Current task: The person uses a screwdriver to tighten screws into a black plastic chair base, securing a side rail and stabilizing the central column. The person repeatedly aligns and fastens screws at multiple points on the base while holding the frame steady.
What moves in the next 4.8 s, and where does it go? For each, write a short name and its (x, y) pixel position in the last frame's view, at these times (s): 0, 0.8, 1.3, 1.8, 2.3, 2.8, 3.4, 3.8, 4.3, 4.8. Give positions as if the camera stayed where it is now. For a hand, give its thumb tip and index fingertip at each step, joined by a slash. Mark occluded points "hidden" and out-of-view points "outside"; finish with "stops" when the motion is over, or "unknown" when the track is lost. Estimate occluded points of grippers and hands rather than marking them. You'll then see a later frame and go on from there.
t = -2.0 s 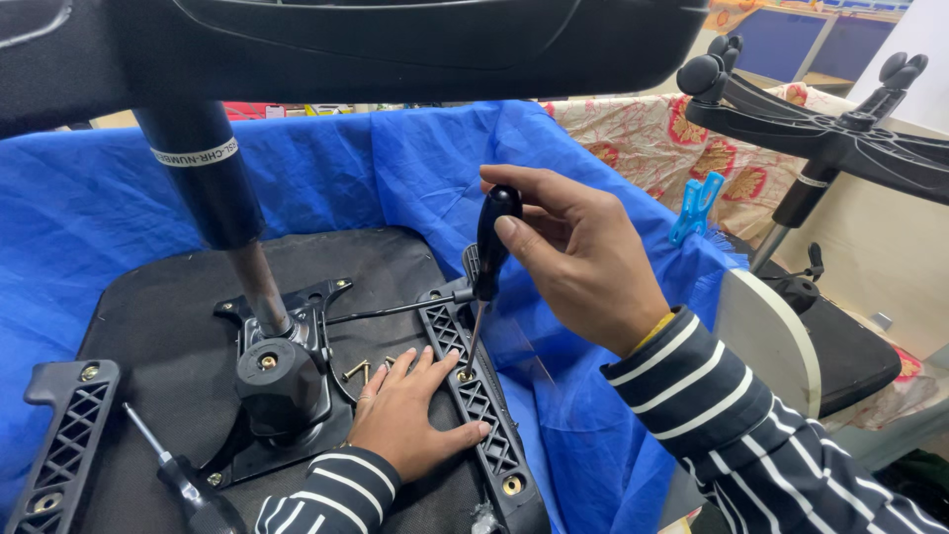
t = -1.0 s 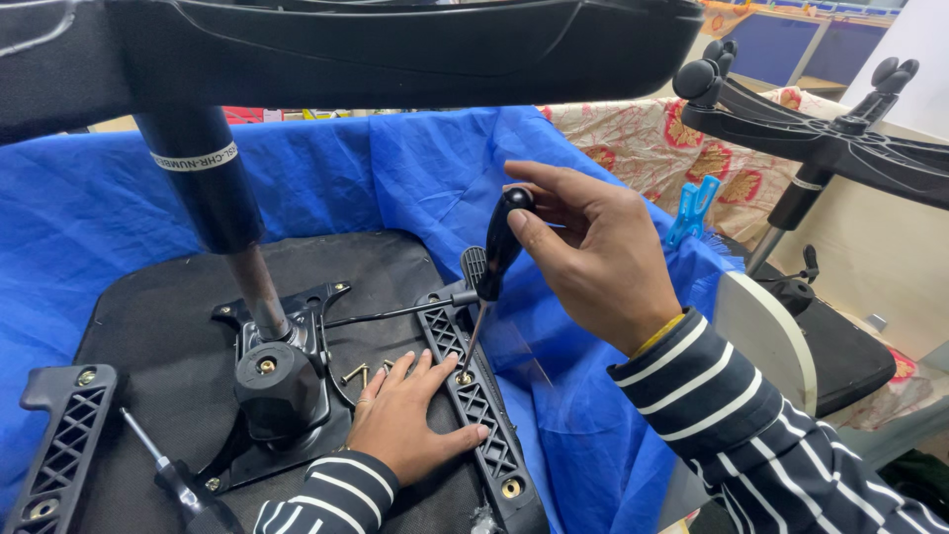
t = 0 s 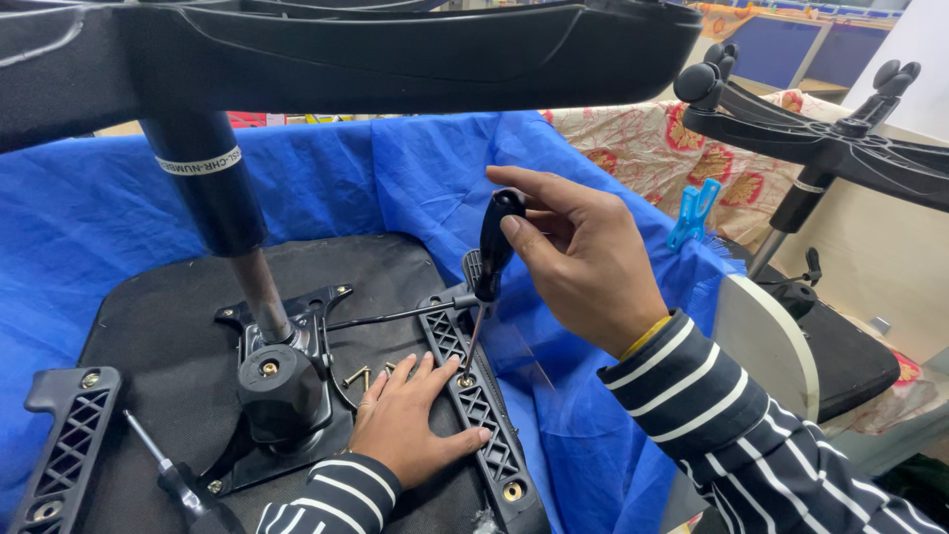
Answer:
long black-handled screwdriver: (489, 274) (501, 284) (490, 276) (490, 277) (488, 276) (482, 278) (477, 282) (593, 367) (574, 495) (576, 498)
left hand: (486, 438)/(454, 355) (487, 437)/(454, 355) (488, 436)/(454, 354) (485, 437)/(452, 356) (468, 405)/(454, 354) (467, 403)/(454, 359) (457, 392)/(452, 363) (454, 400)/(462, 366) (462, 396)/(466, 383) (458, 384)/(470, 376)
right hand: (502, 225)/(488, 183) (498, 225)/(510, 195) (501, 223)/(490, 180) (491, 222)/(489, 195) (488, 227)/(482, 185) (494, 217)/(484, 178) (482, 233)/(479, 175) (546, 275)/(554, 243) (495, 430)/(505, 423) (494, 424)/(500, 421)

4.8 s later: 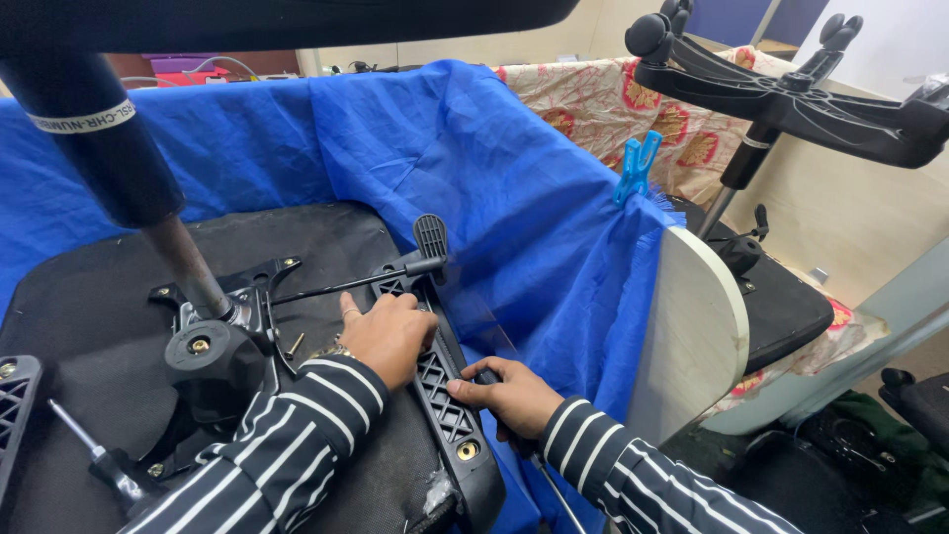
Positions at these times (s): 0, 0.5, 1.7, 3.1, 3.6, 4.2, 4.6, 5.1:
left hand: (411, 351)/(423, 342) (413, 356)/(427, 326) (408, 359)/(422, 345) (405, 355)/(423, 341) (423, 345)/(416, 334) (417, 359)/(409, 336) (419, 355)/(426, 331) (435, 337)/(420, 334)

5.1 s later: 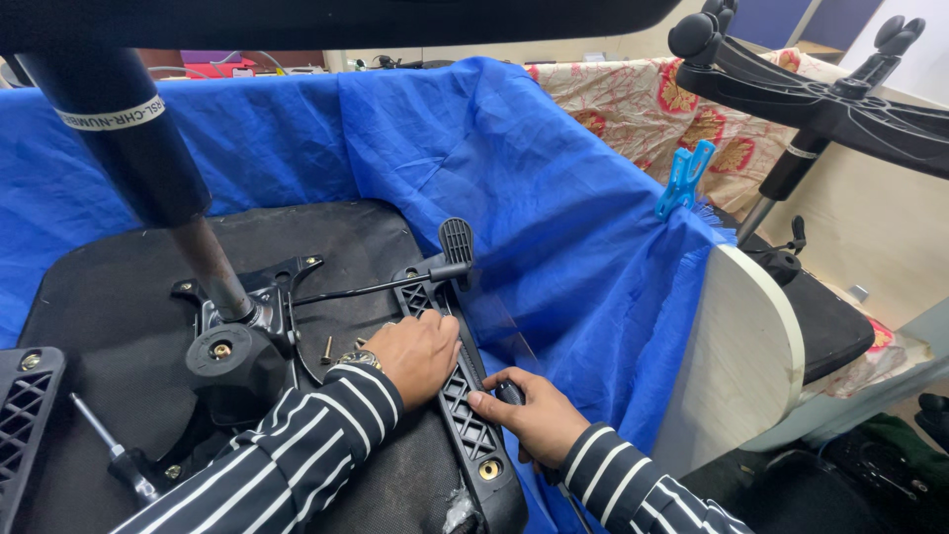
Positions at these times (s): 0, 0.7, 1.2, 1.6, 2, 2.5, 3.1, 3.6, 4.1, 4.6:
long black-handled screwdriver: (552, 472) (551, 469) (548, 469) (548, 468) (544, 463) (541, 460) (542, 464) (546, 464) (550, 469) (557, 369)
left hand: (460, 344)/(444, 340) (454, 354)/(437, 340) (447, 344)/(442, 336) (437, 358)/(447, 354) (451, 360)/(443, 346) (444, 358)/(438, 346) (460, 338)/(441, 341) (377, 377)/(357, 366) (373, 388)/(351, 385) (419, 388)/(400, 335)
right hand: (469, 397)/(477, 393) (468, 396)/(481, 388) (464, 393)/(480, 387) (464, 394)/(477, 388) (464, 393)/(479, 388) (465, 394)/(479, 389) (461, 393)/(478, 387) (463, 395)/(479, 390) (468, 398)/(483, 397) (509, 275)/(512, 290)

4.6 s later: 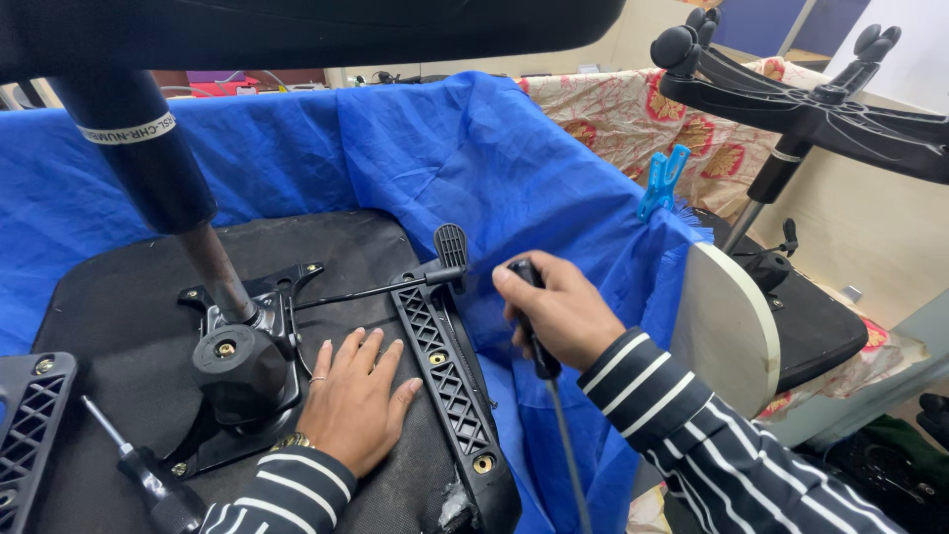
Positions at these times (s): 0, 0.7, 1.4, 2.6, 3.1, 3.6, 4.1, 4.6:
long black-handled screwdriver: (546, 363) (463, 187) (445, 181) (426, 185) (427, 185) (423, 185) (429, 184) (433, 187)
left hand: (416, 384)/(398, 334) (413, 371)/(386, 315) (411, 366)/(384, 312) (409, 364)/(383, 310) unknown
right hand: (499, 275)/(503, 289) (475, 125)/(488, 115) (425, 133)/(467, 119) (408, 143)/(441, 119) (410, 140)/(447, 120) (404, 142)/(444, 120) (413, 138)/(450, 119) (415, 144)/(453, 122)

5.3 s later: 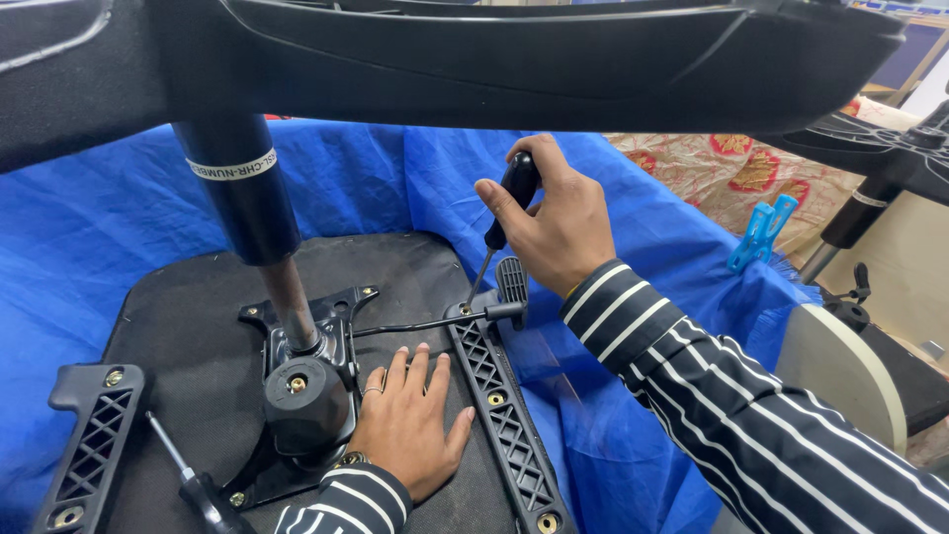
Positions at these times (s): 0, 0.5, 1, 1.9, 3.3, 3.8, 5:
long black-handled screwdriver: (498, 231) (503, 229) (491, 218) (482, 224) (506, 223) (487, 220) (485, 217)
brass screw: (466, 309) (467, 308) (469, 307) (466, 303) (500, 310) (478, 309) (465, 310)
right hand: (479, 185)/(515, 163) (492, 181)/(520, 159) (470, 163)/(487, 153) (459, 153)/(470, 167) (484, 129)/(502, 169) (479, 114)/(469, 146) (483, 114)/(473, 146)

